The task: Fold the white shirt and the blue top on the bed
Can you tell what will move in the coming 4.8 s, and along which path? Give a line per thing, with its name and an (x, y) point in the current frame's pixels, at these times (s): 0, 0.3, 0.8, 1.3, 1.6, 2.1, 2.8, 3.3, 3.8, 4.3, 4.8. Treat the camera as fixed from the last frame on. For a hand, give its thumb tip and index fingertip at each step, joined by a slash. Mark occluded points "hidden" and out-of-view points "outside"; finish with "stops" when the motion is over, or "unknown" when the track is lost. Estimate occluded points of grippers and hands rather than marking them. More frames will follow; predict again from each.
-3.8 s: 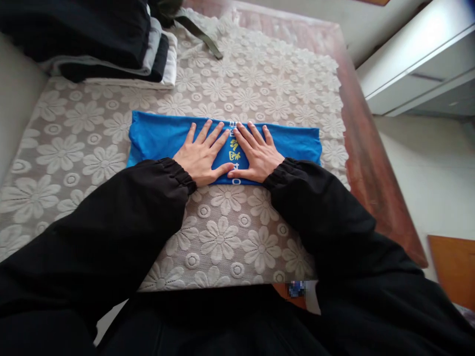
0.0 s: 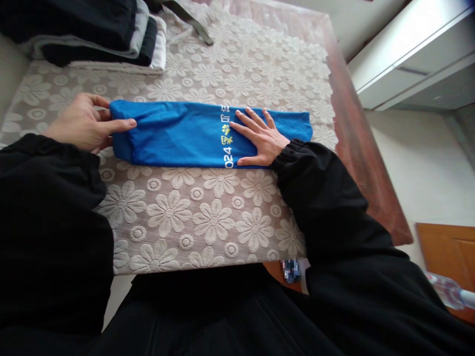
blue top with printed lettering: (216, 136) (216, 136) (215, 135) (217, 137) (202, 136) (251, 84) (236, 142) (235, 144) (234, 142) (249, 131) (318, 86)
right hand: (235, 167)/(226, 123) (233, 167)/(225, 127) (234, 166)/(225, 127) (242, 141)/(230, 103) (266, 99)/(219, 112) (306, 63)/(249, 91) (272, 145)/(268, 116) (259, 152)/(268, 132) (262, 141)/(274, 106) (282, 121)/(272, 93) (348, 89)/(351, 63)

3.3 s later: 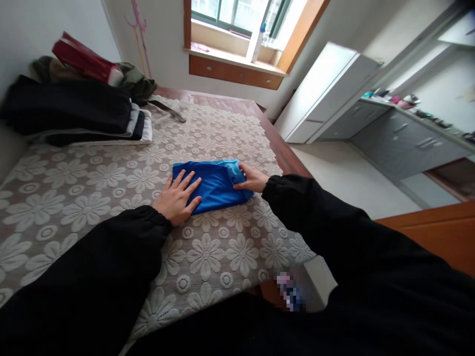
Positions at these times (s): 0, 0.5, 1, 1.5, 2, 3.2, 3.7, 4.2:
blue top with printed lettering: (212, 185) (213, 185) (221, 174) (259, 139) (266, 138) stops
black T-shirt with PAWS print: (68, 102) (68, 102) (68, 102) (68, 102) (68, 102) (59, 99) (41, 83) (143, 163)
left hand: (199, 197)/(199, 180) (199, 196)/(199, 180) (198, 195)/(196, 173) (198, 197)/(197, 181) (199, 199)/(199, 181) (194, 184)/(199, 172) (122, 149)/(142, 150) unknown
right hand: (231, 189)/(235, 173) (231, 181)/(234, 157) (242, 166)/(231, 149) (276, 142)/(273, 128) (277, 136)/(276, 126) (111, 116)/(120, 115) (104, 91)/(115, 91) (176, 174)/(174, 149)

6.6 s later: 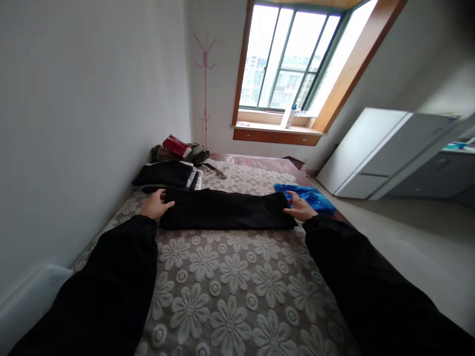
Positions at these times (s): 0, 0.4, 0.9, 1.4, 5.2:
black T-shirt with PAWS print: (226, 210) (226, 212) (227, 209) (225, 228) hidden
left hand: (174, 202)/(169, 191) (178, 200)/(179, 195) (174, 198)/(176, 192) (142, 257)/(145, 247) unknown
right hand: (284, 207)/(284, 193) (270, 203)/(266, 198) (281, 201)/(281, 199) (323, 257)/(326, 254) unknown

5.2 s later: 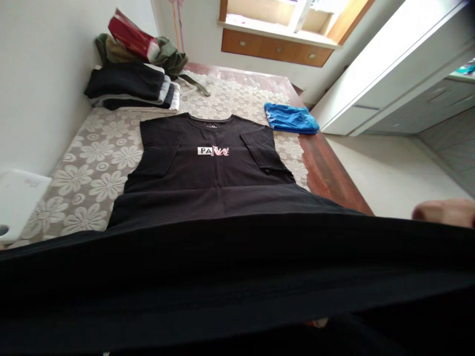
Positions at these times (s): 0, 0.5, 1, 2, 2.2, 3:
black T-shirt with PAWS print: hidden hidden (218, 189) (216, 180) (218, 166) (218, 165)

